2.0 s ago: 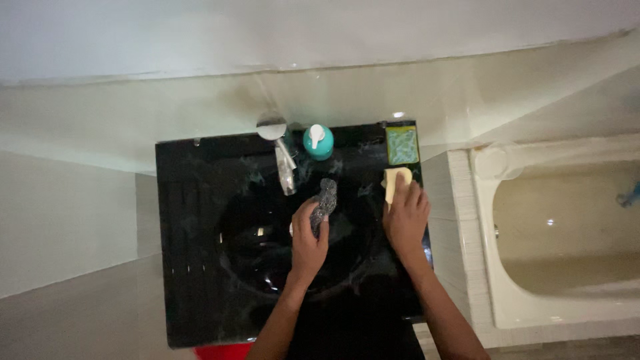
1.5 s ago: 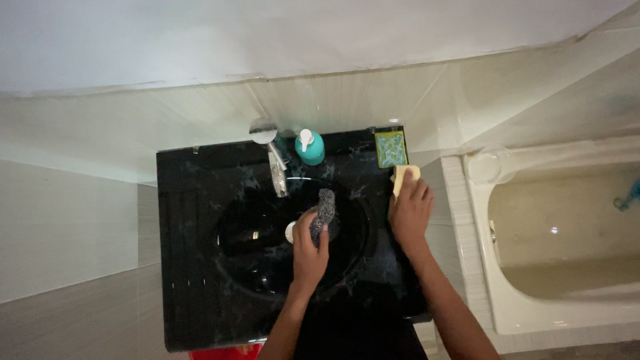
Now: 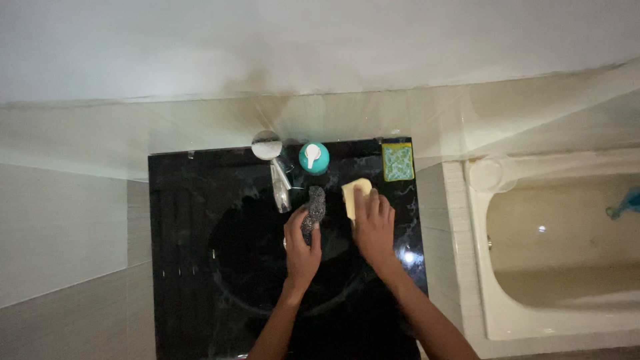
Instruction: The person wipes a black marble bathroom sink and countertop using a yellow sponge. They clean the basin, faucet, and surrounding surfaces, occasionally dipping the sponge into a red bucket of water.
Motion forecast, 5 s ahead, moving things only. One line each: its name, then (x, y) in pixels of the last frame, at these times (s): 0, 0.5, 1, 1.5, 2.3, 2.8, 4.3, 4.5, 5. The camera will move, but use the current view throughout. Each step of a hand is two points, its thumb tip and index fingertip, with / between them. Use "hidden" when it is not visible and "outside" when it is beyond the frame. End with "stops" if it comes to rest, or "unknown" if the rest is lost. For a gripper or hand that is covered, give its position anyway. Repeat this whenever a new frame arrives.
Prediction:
yellow sponge cloth: (356, 195) (347, 160) (399, 213) (406, 207) (413, 201) (401, 221) (382, 229) (359, 238) (316, 193)
gray steel wool scourer: (314, 210) (315, 212) (337, 223) (350, 207) (363, 159) (360, 164) stops
teal soap pump bottle: (314, 158) (314, 158) (314, 158) (314, 158) (314, 158) (314, 158) (319, 206) (305, 230) (269, 231)
left hand: (318, 225)/(307, 209) (318, 227)/(307, 211) (340, 242)/(330, 225) (353, 226)/(346, 209) (376, 177)/(367, 157) (357, 211)/(340, 195) (336, 211)/(307, 197) (323, 234)/(296, 219) (291, 234)/(263, 220)
right hand: (355, 217)/(360, 185) (344, 185)/(351, 153) (388, 233)/(403, 206) (396, 228)/(411, 200) (400, 220)/(417, 193) (394, 240)/(404, 211) (374, 244)/(386, 219) (353, 251)/(362, 225) (313, 208)/(320, 185)

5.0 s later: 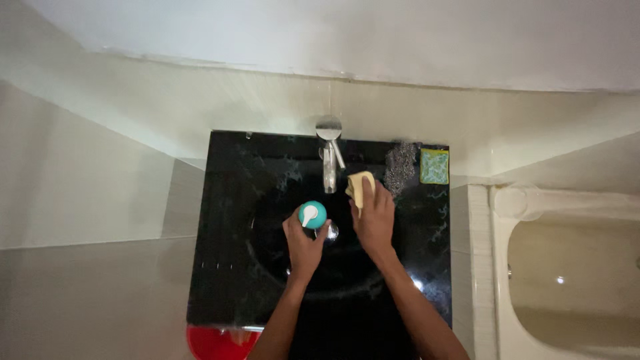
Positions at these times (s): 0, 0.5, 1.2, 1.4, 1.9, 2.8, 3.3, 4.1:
yellow sponge cloth: (360, 187) (353, 150) (358, 150) (358, 156) (358, 150) (357, 162) (360, 143) (391, 225)
teal soap pump bottle: (312, 215) (303, 208) (302, 210) (304, 211) (306, 210) (312, 214) (317, 219) (345, 225)
left hand: (330, 224)/(305, 206) (322, 216)/(298, 197) (321, 217)/(296, 199) (323, 219)/(299, 201) (325, 220)/(301, 201) (328, 224)/(306, 206) (334, 228)/(312, 211) (362, 236)/(339, 216)
right hand: (354, 202)/(366, 179) (352, 169)/(357, 138) (355, 171)/(361, 141) (354, 179)/(360, 149) (354, 165)/(361, 138) (351, 181)/(359, 153) (354, 160)/(362, 135) (384, 236)/(396, 215)

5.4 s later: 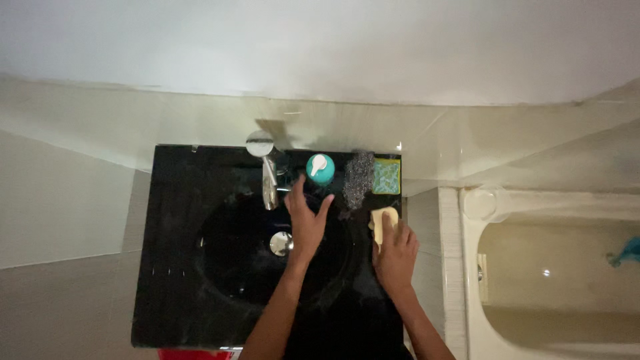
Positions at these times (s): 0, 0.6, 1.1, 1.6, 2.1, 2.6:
yellow sponge cloth: (383, 222) (381, 237) (366, 282) (367, 277) (360, 307) (375, 255)
left hand: (332, 199)/(302, 178) (327, 274)/(322, 262) (315, 310)/(315, 301) (304, 345)/(304, 335) (311, 342)/(311, 333) (327, 317)/(326, 310)
right hand: (376, 241)/(387, 214) (374, 257)/(385, 229) (363, 303)/(368, 277) (358, 287)/(370, 268) (349, 323)/(363, 303) (366, 271)/(376, 248)

